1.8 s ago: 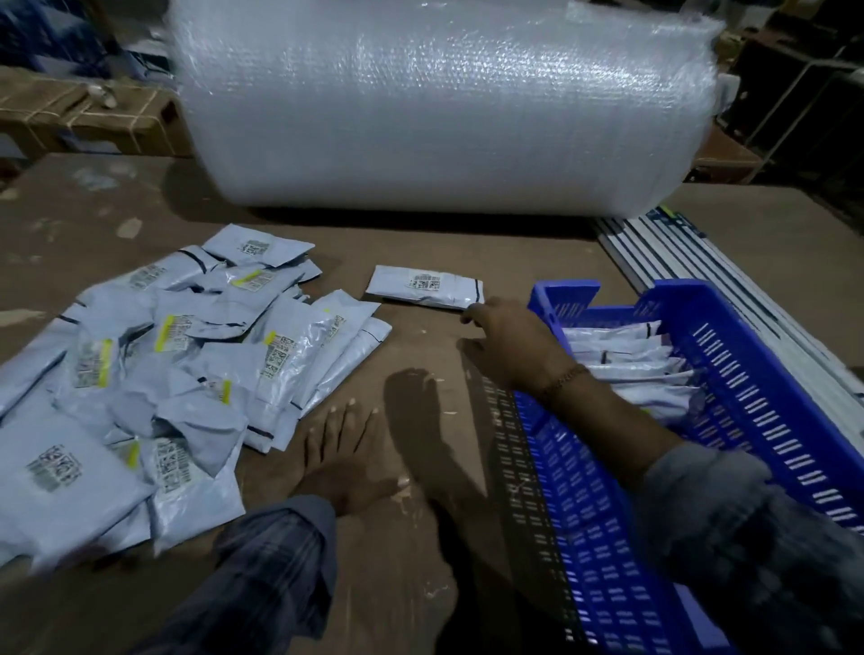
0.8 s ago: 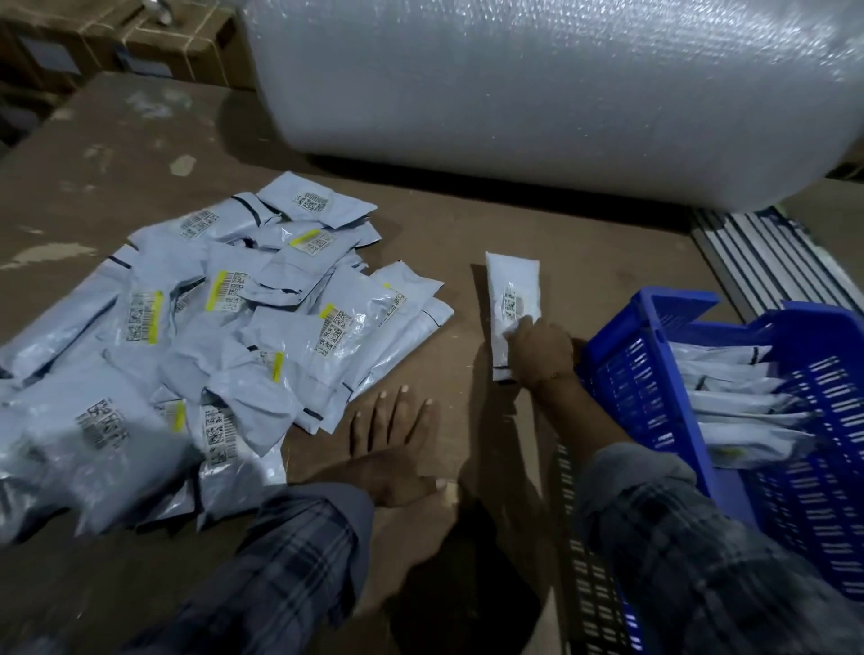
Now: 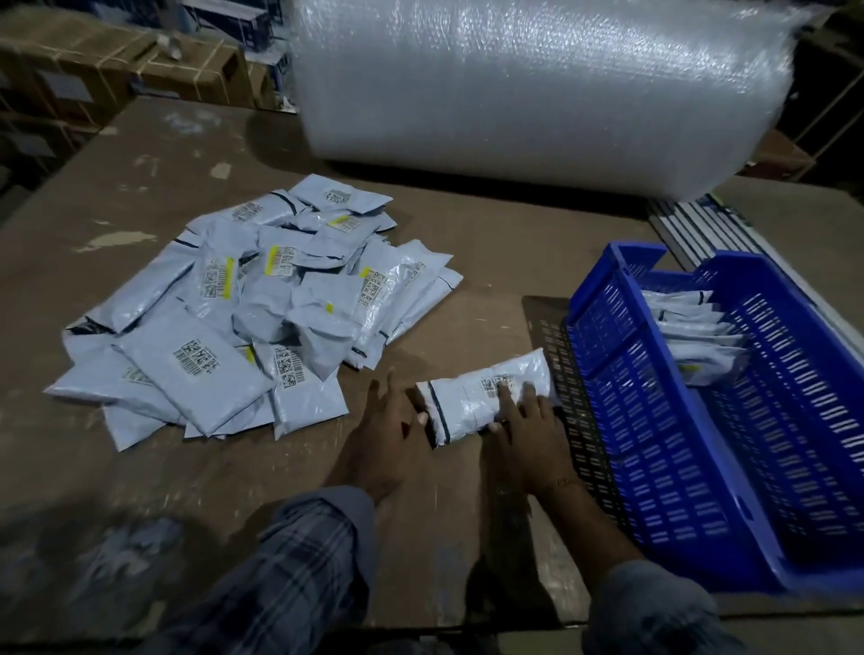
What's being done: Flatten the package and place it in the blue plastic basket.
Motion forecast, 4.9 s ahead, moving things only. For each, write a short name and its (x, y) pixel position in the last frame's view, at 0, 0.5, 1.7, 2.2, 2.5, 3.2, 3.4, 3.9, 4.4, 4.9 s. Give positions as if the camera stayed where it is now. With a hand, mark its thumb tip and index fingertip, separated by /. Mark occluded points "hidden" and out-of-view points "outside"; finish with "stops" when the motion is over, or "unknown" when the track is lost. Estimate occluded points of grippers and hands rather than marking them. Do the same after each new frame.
white mailer with black stripe: (486, 394) (455, 435) (449, 433) (447, 432) (446, 434) (446, 440) (443, 441) (445, 443) stops
left hand: (423, 413)/(395, 364) (426, 427)/(422, 392) (435, 423)/(438, 390) (437, 435)/(439, 395) (433, 434)/(442, 398) (433, 426)/(426, 385) (426, 418)/(422, 383) (424, 429)/(426, 390) (428, 435)/(425, 393) (434, 444)/(429, 402)
right hand: (492, 422)/(506, 384) (485, 427)/(504, 405) (474, 428)/(479, 401) (471, 427)/(480, 397) (472, 431)/(483, 407) (469, 424)/(481, 396) (470, 429)/(481, 401) (467, 432)/(479, 404) (465, 438)/(476, 409) (459, 433)/(476, 405)

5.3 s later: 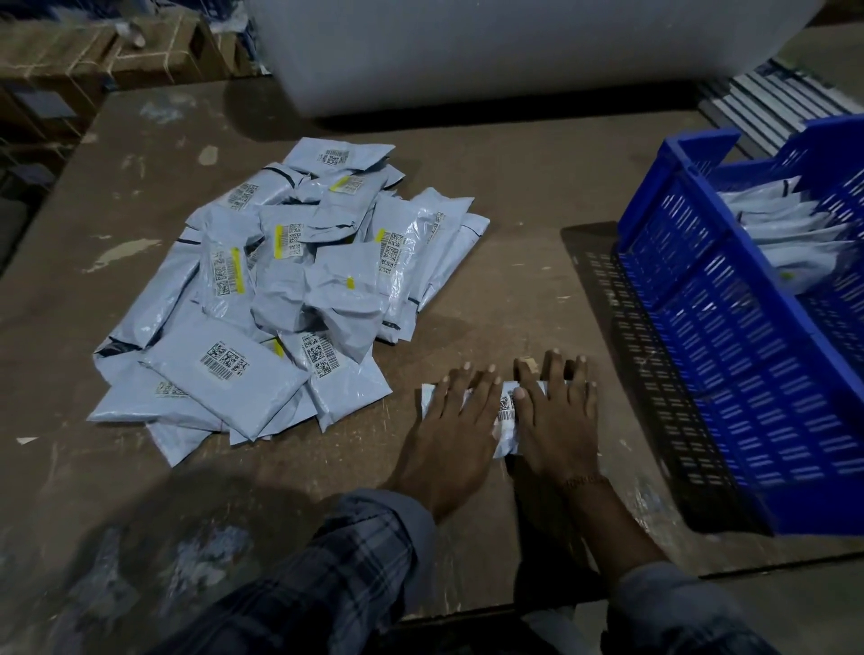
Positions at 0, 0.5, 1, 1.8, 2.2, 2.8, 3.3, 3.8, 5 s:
white mailer with black stripe: (505, 417) (504, 416) (515, 430) outside (827, 302) (782, 288) (780, 285) (820, 271) (820, 271)
crumpled white mailer with barcode: (347, 319) (347, 319) (347, 319) (347, 319) (347, 319) (347, 319) (347, 319) (347, 319) (349, 291)
left hand: (494, 424)/(491, 377) (486, 419)/(484, 372) (452, 379)/(439, 359) (573, 368)/(525, 332) (588, 369)/(526, 330) (591, 372)/(527, 328) (590, 370)/(528, 327) (522, 405)/(489, 362) (450, 433)/(440, 385)
right hand: (525, 392)/(529, 363) (520, 409)/(527, 371) (548, 453)/(558, 414) outside outside (843, 291)/(835, 280) (849, 288)/(843, 263) (792, 217)/(802, 196) (426, 314)/(413, 286)

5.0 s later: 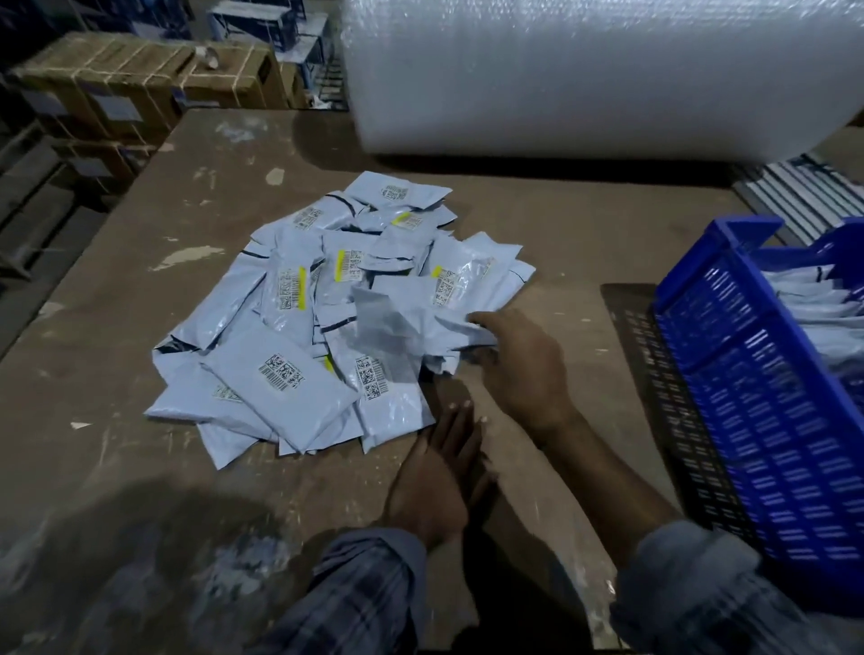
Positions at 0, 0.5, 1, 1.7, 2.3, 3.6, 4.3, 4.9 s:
crumpled white mailer with barcode: (419, 324) (550, 438) (559, 450) (556, 483) (547, 484) (552, 484) (549, 487) (546, 504)
left hand: (489, 469)/(482, 421) (459, 455)/(454, 465) (533, 457)/(537, 420) (527, 458)/(520, 422) (536, 442)/(521, 405) (542, 461)/(525, 414) (537, 473)/(520, 428) (531, 494)/(526, 443)
right hand: (485, 354)/(476, 326) (609, 511)/(602, 482) (586, 481)/(608, 432) (599, 462)/(618, 435) (570, 466)/(576, 424) (568, 460)/(570, 424) (567, 477)/(577, 437) (568, 463)/(592, 423)

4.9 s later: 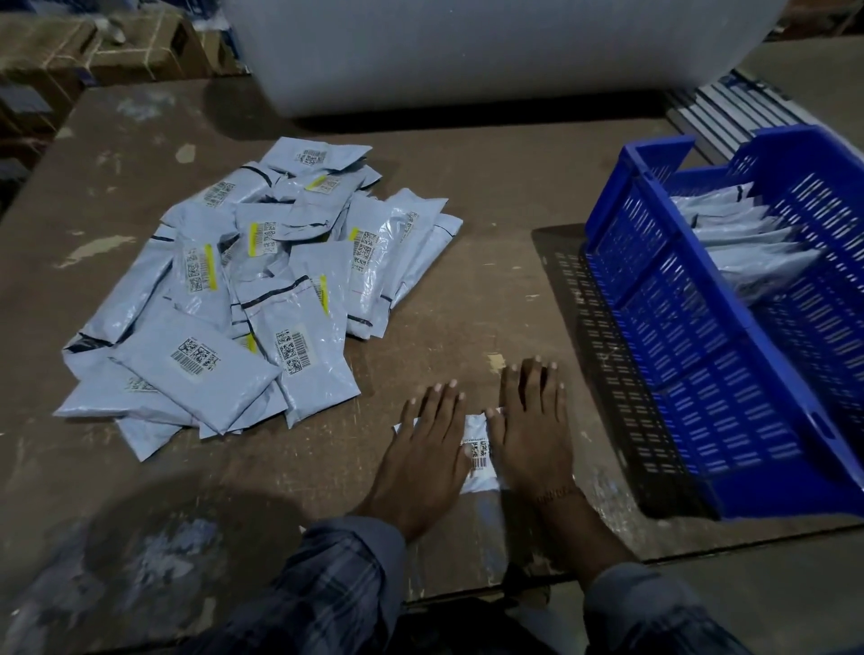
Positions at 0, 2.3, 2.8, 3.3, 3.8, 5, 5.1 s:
crumpled white mailer with barcode: (475, 452) (787, 270) (729, 304) (727, 304) (738, 298) hidden hidden
right hand: (498, 411)/(520, 369) outside/(854, 283) (793, 305)/(782, 292) (799, 292)/(797, 289) (796, 284)/(809, 261) (364, 293)/(386, 275) (360, 295)/(388, 280)

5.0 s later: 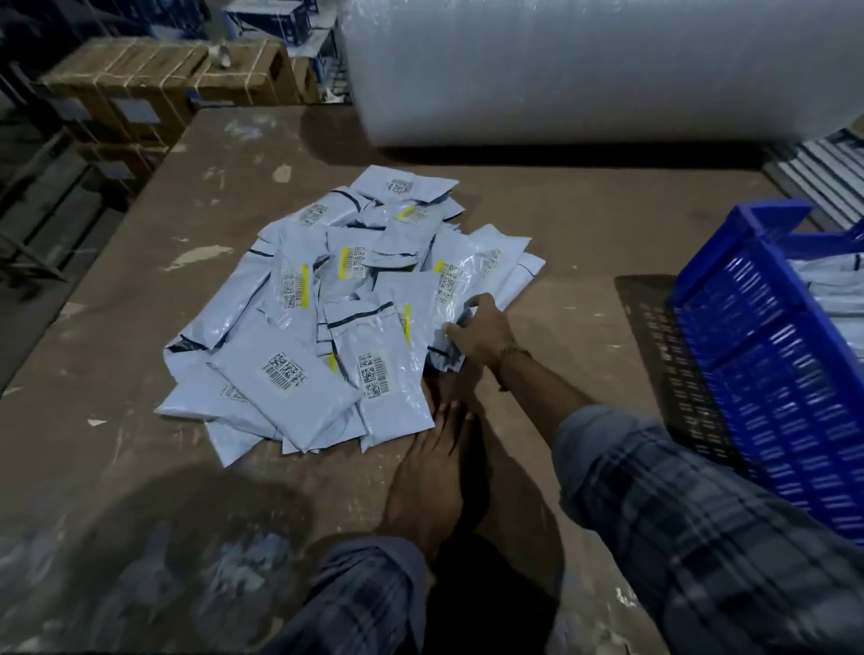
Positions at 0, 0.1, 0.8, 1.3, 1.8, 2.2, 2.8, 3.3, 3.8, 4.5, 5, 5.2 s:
white mailer with yellow-marked label: (452, 288) (452, 289) (598, 392) (590, 403) (588, 457) (578, 456) (579, 454) (578, 453) (576, 454) (578, 451) (574, 467) (588, 456)
left hand: (463, 469)/(466, 413) (464, 474)/(465, 412) (470, 457)/(467, 416) (484, 453)/(476, 422) (557, 423)/(536, 389) (546, 425)/(529, 388) (550, 418)/(527, 386) (548, 418)/(527, 388) (554, 426)/(532, 390) (556, 429)/(540, 389) (536, 436)/(520, 403) (516, 424)/(496, 391)
right hand: (448, 326)/(470, 311) (443, 327)/(471, 315) (572, 416)/(589, 421) (609, 422)/(630, 383) (629, 430)/(636, 407) (613, 429)/(611, 394) (602, 422)/(605, 391) (600, 426)/(601, 388) (592, 423)/(592, 391) (600, 421)/(600, 386) (606, 454)/(605, 414) (612, 457)/(636, 444)

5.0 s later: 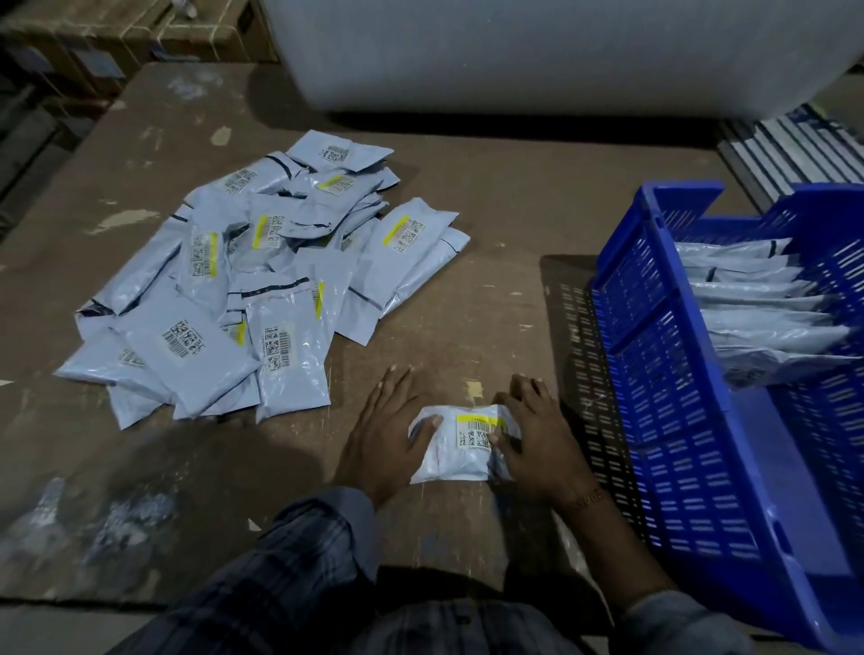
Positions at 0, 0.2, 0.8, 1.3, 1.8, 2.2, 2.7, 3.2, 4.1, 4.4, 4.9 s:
white mailer with yellow-marked label: (462, 443) (477, 432) (471, 422) (465, 438) (466, 438) (469, 438) (459, 446) (507, 374) (748, 390) (733, 377) (744, 389)
left hand: (426, 411)/(418, 379) (401, 399)/(388, 366) (436, 406)/(430, 383) (436, 411)/(414, 373) (443, 395)/(420, 368) (459, 403)/(436, 374) (422, 389)/(425, 361) (431, 392)/(415, 358) unknown
right hand: (492, 432)/(500, 393) (495, 435)/(524, 423) (490, 419)/(504, 387) (479, 400)/(492, 365) (482, 405)/(488, 364) (480, 401)/(485, 361) (473, 460)/(494, 422) (567, 413)/(571, 376) (805, 404)/(803, 374) (803, 391)/(807, 366) (777, 361)/(811, 325)

